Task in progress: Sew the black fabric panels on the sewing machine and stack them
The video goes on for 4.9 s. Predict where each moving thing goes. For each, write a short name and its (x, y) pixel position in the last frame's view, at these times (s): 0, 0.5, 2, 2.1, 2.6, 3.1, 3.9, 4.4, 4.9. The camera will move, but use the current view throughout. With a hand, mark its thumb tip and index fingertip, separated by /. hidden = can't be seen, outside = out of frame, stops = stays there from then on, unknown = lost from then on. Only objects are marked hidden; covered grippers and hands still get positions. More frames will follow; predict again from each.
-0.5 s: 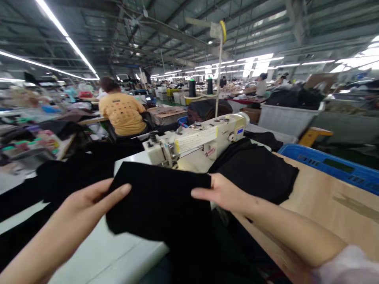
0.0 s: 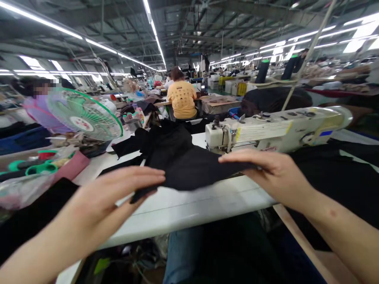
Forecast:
black fabric panel: (189, 170) (192, 187) (202, 189) (203, 190) (206, 188) (215, 182) (203, 194) (205, 186) (206, 178)
left hand: (142, 188)/(157, 179) (169, 200)/(172, 207) (180, 172)/(180, 175) (180, 171)/(179, 174) (179, 169)/(176, 173) (180, 171)/(168, 176) (209, 165)/(209, 164) (212, 163)/(211, 161) (224, 199)/(228, 197)
right hand: (237, 167)/(223, 162) (225, 198)/(217, 199) (238, 173)/(237, 171) (239, 173)/(238, 172) (238, 172)/(238, 170) (237, 167)/(239, 169) (235, 206)/(233, 205) (236, 204)/(230, 207) (240, 207)/(228, 202)

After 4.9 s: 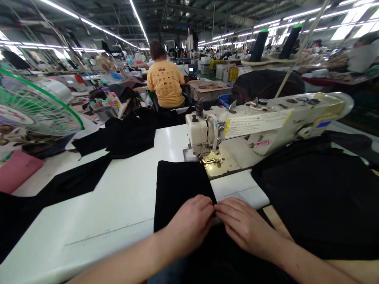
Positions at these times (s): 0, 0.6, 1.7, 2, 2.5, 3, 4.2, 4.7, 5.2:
black fabric panel: (182, 193) (177, 163) (167, 150) (168, 150) (170, 130) stops
black fabric panel: hidden hidden hidden (327, 197) (328, 195) (308, 275) (178, 240) (179, 204) (191, 214)
left hand: (209, 210)/(213, 207) (199, 179)/(203, 179) (181, 157)/(182, 154) (178, 158)/(181, 159) (185, 163)/(180, 167) (295, 235)/(271, 216) outside (155, 188)/(154, 188) (156, 198)/(157, 192)
right hand: (227, 221)/(213, 214) (210, 177)/(202, 176) (295, 203)/(297, 208) (299, 211)/(300, 215) (357, 199)/(357, 203) (350, 239)/(303, 235) (244, 274)/(220, 270) (195, 179)/(197, 180) (225, 184)/(223, 182)

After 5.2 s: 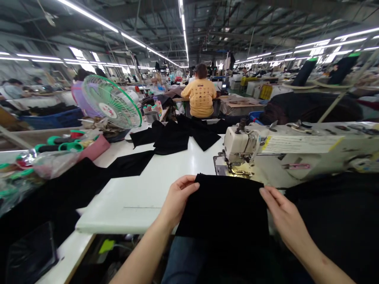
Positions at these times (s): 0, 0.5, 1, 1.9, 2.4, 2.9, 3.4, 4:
black fabric panel: (224, 209) (229, 208) (229, 208) (231, 212) (210, 215) (215, 213) (212, 200) (212, 178)
left hand: (200, 185)/(199, 181) (201, 179)/(198, 177) (199, 176)/(195, 177) (201, 181)/(190, 181) (216, 167)/(218, 166) (224, 171)/(226, 170) (226, 165)/(227, 163) (235, 207)/(241, 205)
right hand: (260, 190)/(255, 190) (269, 191)/(267, 186) (270, 192)/(270, 186) (273, 184)/(270, 180) (250, 230)/(250, 224) (255, 229)/(249, 231) (253, 223)/(244, 221) (248, 209)/(236, 199)

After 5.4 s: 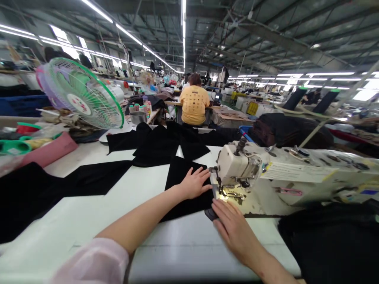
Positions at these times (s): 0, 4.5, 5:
bunch of black fabric panels: (154, 139) (183, 119) (181, 125)
left hand: (213, 187)/(214, 174) (199, 121)/(199, 119) unknown

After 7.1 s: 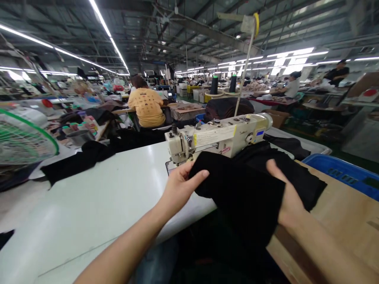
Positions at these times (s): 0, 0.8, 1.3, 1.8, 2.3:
black fabric panel: (240, 197) (126, 137) (161, 215) (168, 203) (177, 214)
right hand: (263, 167)/(232, 182) (203, 156)/(199, 157) (194, 210)/(192, 215) (186, 181)/(186, 183) (199, 185)/(200, 182)

